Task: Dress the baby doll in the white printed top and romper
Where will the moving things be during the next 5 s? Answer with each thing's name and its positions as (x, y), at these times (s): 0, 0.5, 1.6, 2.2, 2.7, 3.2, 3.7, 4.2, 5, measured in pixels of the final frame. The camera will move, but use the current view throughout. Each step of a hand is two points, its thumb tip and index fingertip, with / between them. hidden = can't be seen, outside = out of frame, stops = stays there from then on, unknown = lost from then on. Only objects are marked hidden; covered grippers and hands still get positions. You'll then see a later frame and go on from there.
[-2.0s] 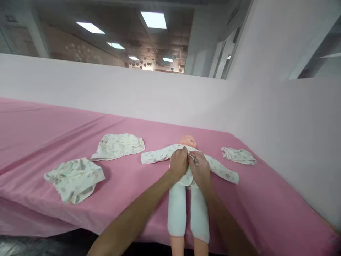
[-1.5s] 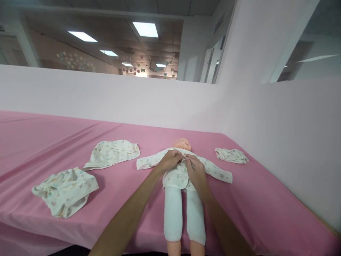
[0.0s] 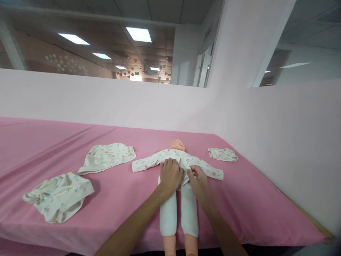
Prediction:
left hand: (178, 168)/(178, 169) (174, 165)/(177, 165) (175, 167)/(177, 171) (176, 169)/(177, 173) (177, 166)/(178, 172) (177, 167)/(178, 173) (177, 166)/(179, 167) (167, 185)/(168, 186) (138, 190)/(139, 190)
right hand: (189, 169)/(186, 170) (186, 165)/(184, 165) (182, 168)/(179, 167) (182, 170)/(178, 169) (181, 172)/(177, 174) (183, 170)/(180, 169) (181, 172)/(178, 168) (185, 182)/(183, 186) (194, 184)/(192, 182)

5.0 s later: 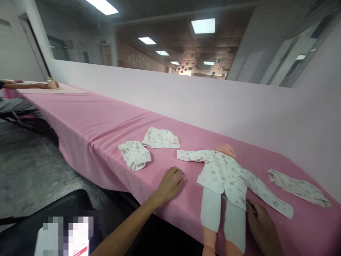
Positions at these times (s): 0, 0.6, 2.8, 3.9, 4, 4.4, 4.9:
white printed romper pants: (298, 188) (298, 188) hidden (285, 198) (277, 201) (236, 199) (269, 207)
left hand: (185, 177)/(184, 178) (187, 179)/(187, 178) (207, 157)/(206, 160) (258, 181)/(254, 180) (243, 173)/(238, 168) (255, 179)/(254, 171) (238, 191)/(232, 191)

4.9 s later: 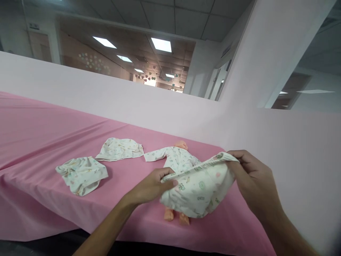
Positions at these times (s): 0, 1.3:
white printed romper pants: (201, 186) (194, 189)
left hand: (179, 181)/(178, 182) (177, 180)/(178, 174)
right hand: (226, 159)/(220, 158) (206, 152)/(212, 159)

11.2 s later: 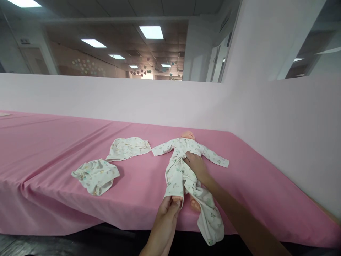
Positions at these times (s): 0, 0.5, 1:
left hand: (180, 196)/(182, 199) (181, 203)/(178, 196) (170, 198)/(170, 196)
right hand: (186, 157)/(186, 160) (202, 188)/(202, 180) (223, 186)/(226, 194)

